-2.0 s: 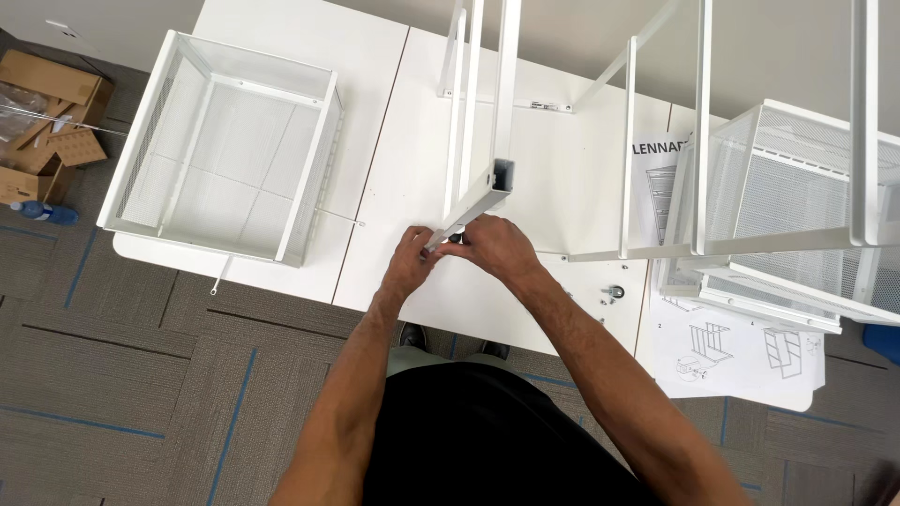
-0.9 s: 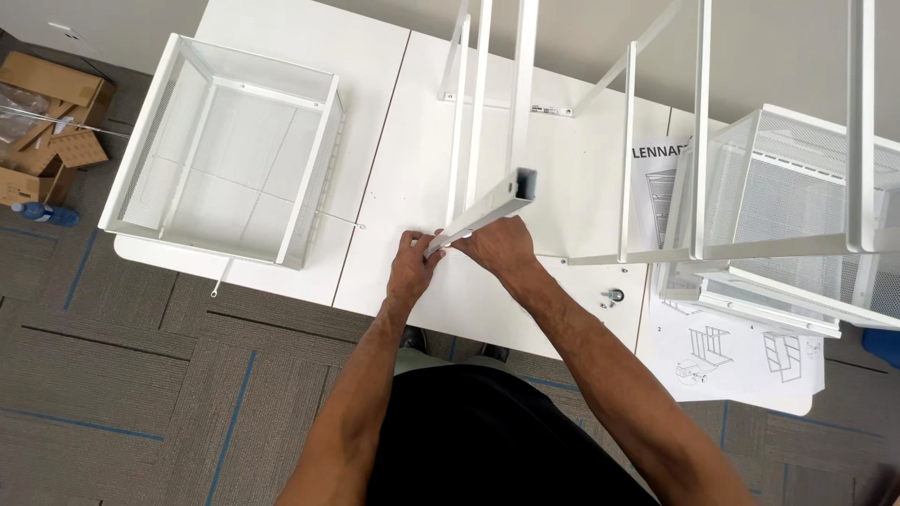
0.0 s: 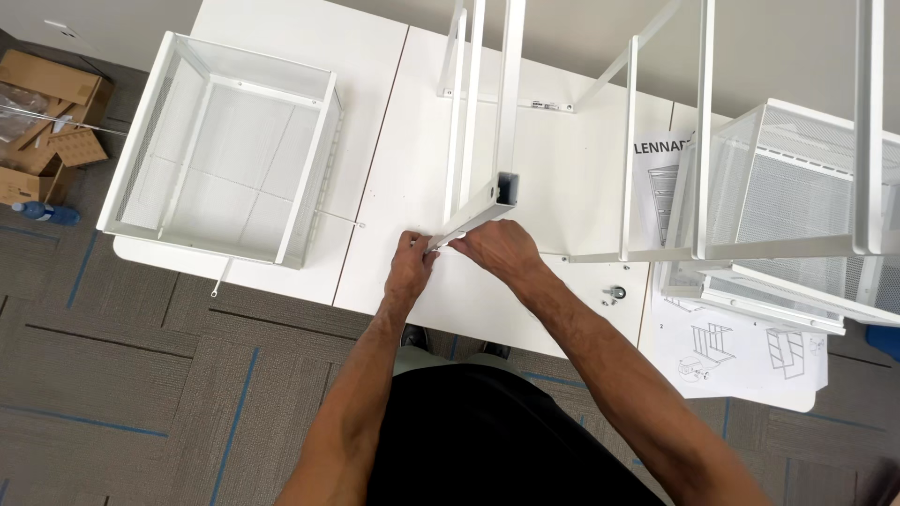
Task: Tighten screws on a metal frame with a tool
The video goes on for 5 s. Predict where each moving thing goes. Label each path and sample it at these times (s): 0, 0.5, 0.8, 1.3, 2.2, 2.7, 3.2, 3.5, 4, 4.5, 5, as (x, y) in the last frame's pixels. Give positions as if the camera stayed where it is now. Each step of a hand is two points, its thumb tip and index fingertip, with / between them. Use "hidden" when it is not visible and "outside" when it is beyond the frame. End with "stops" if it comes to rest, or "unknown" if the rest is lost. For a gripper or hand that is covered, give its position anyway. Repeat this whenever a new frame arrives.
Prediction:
right hand: (456, 242)/(478, 243) (451, 243)/(470, 246) (457, 245)/(477, 253) (452, 236)/(480, 246) (457, 247)/(479, 259) (452, 247)/(480, 255) (444, 248)/(463, 242) (443, 252)/(463, 251) (464, 241)/(469, 242) (458, 240)/(463, 249) (457, 232)/(462, 233)

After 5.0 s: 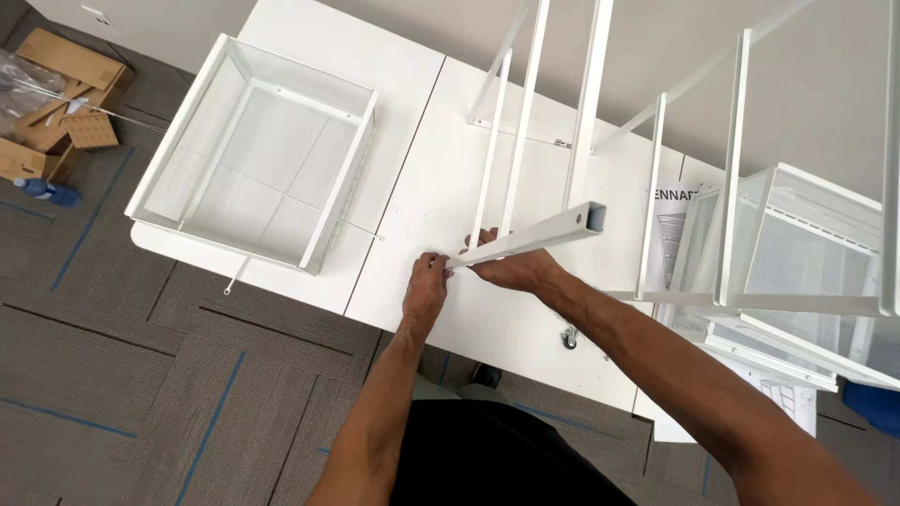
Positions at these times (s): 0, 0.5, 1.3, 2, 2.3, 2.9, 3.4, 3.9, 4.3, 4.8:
white metal rack frame: (633, 180) (637, 185) (628, 169) (608, 183) (610, 177) (585, 170) (627, 160) (615, 174) (616, 170) (605, 164)
orange-handled screwdriver: hidden hidden (510, 265) (584, 384) (674, 338) (665, 338) (696, 296) (665, 317) (540, 349) (610, 323)
left hand: (449, 271)/(446, 261) (450, 272)/(447, 263) (456, 271)/(447, 260) (458, 268)/(443, 257) (456, 263)/(447, 263) (448, 253)/(451, 246) (480, 301)/(482, 293) (474, 287)/(484, 261) (433, 148)/(428, 98) (428, 195)/(428, 179)
right hand: (480, 255)/(484, 257) (484, 263)/(490, 277) (512, 277)/(519, 272) (567, 389)/(576, 372) (662, 313)/(664, 296) (635, 306)/(638, 286) (668, 269)/(676, 266) (653, 295)/(650, 295) (512, 332)/(538, 356) (596, 309)/(606, 309)

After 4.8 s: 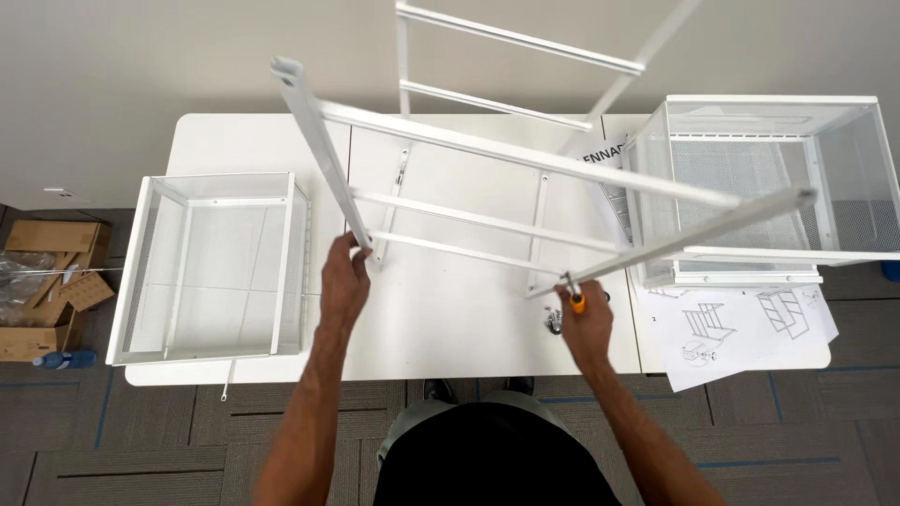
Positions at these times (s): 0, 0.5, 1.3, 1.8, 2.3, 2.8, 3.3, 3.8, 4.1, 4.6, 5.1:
white metal rack frame: (506, 162) (492, 143) (477, 179) (480, 186) stops
orange-handled screwdriver: (577, 298) (629, 200) (542, 335) (576, 308) (607, 337) (624, 345) (623, 339) (611, 340) (589, 344) (552, 348) (587, 343)
small silver screw: hidden hidden hidden hidden hidden hidden (562, 320) (552, 325) (533, 329) (506, 328) hidden
left hand: (364, 247)/(359, 234) (479, 324)/(472, 313) (374, 256)/(377, 245) (405, 301)/(399, 284) (522, 344)/(521, 340) (553, 326)/(549, 321) (558, 326)/(558, 310) (546, 328)/(549, 311) (527, 329)/(538, 319) (498, 326)/(514, 321) (495, 313)/(507, 300)
right hand: (559, 290)/(568, 286) (615, 202)/(616, 192) (520, 329)/(524, 320) (556, 302)/(566, 294) (606, 342)/(603, 332) (624, 346)/(619, 339) (624, 344)/(615, 329) (614, 345)/(604, 330) (590, 349)/(580, 335) (549, 349)/(546, 339) (588, 348)/(582, 337)

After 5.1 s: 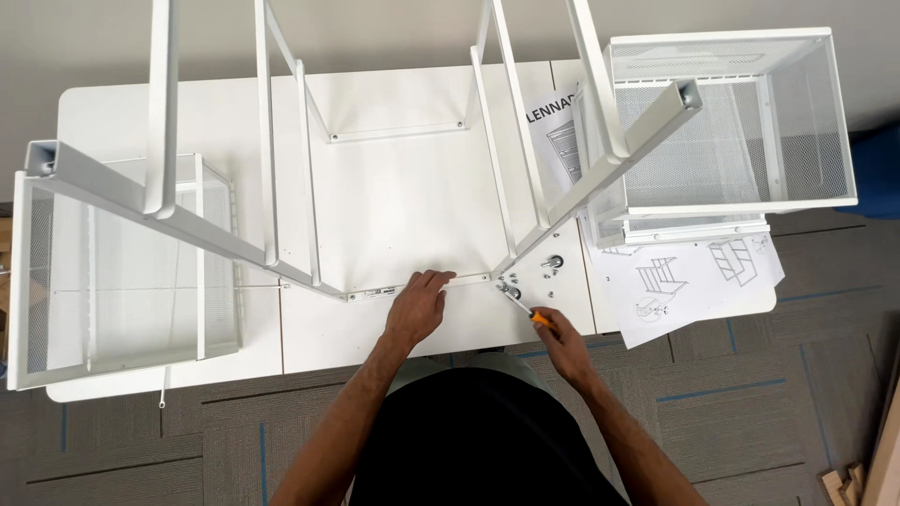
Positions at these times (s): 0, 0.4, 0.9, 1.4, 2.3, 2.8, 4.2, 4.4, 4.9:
orange-handled screwdriver: (536, 316) (540, 280) hidden hidden hidden hidden (528, 270) stops
right hand: (536, 322)/(532, 309) (532, 290)/(539, 277) (504, 280)/(509, 265) (494, 278)/(500, 276) (511, 285)/(507, 269) (498, 279)/(505, 283) (489, 282)/(494, 284) (489, 284)/(495, 286) (506, 292)/(499, 276)

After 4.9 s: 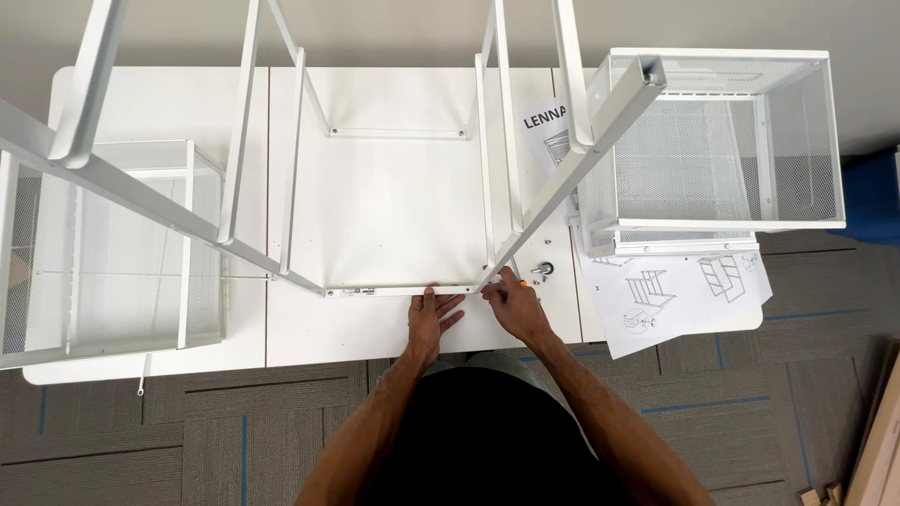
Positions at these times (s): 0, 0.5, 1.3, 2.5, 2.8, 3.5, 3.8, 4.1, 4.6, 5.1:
orange-handled screwdriver: (520, 281) (520, 288) (542, 293) (589, 296) (611, 302) (620, 298) (617, 300) (605, 308) (598, 311) (559, 329)
small silver screw: hidden hidden hidden hidden hidden (531, 275) (528, 276) (532, 280) (528, 282) (501, 303)
left hand: (428, 287)/(441, 286) (426, 288)/(439, 286) (431, 283)/(441, 290) (500, 295)/(495, 298) (500, 295)/(502, 288) (522, 276)/(526, 272) (525, 279)/(530, 274) (526, 280)/(532, 271) (491, 303)/(488, 300) (480, 296)/(446, 274)
right hand: (495, 294)/(489, 279) (520, 295)/(535, 293) (554, 306)/(553, 304) (575, 306)/(568, 310) (589, 314)/(585, 313) (597, 307)/(590, 294) (592, 309)/(586, 297) (592, 307)/(577, 306) (590, 318)/(582, 309) (555, 342)/(556, 330)

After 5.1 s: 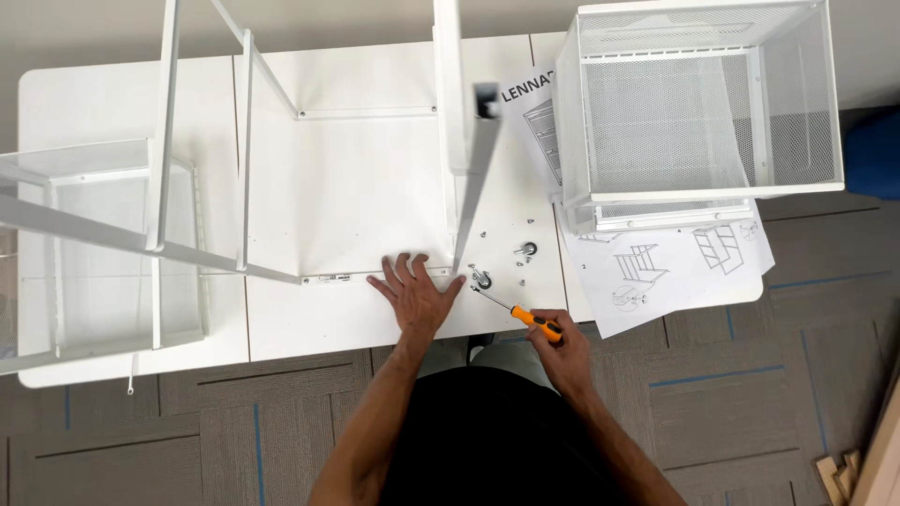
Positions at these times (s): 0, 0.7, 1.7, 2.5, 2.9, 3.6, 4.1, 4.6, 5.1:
orange-handled screwdriver: (522, 315) (464, 294) (447, 281) (441, 273) (443, 276) (456, 277) (442, 277) stops
small silver screw: (475, 288) (435, 267) (430, 266) (421, 267) (424, 270) hidden hidden (417, 271) (422, 269)
left hand: (458, 281)/(423, 260) (451, 275)/(416, 255) (450, 274)/(418, 255) (451, 272)/(419, 255) (452, 277)/(421, 255) (457, 287)/(441, 273) (454, 286)/(443, 266) (451, 275)/(425, 269) (451, 275)/(426, 268)
right hand: (531, 326)/(532, 313) (463, 302)/(465, 286) (445, 289)/(450, 273) (436, 282)/(460, 278) (434, 273)/(476, 294) (435, 272)/(472, 280) (453, 289)/(445, 276) (440, 286)/(444, 270) (439, 269)/(471, 288)

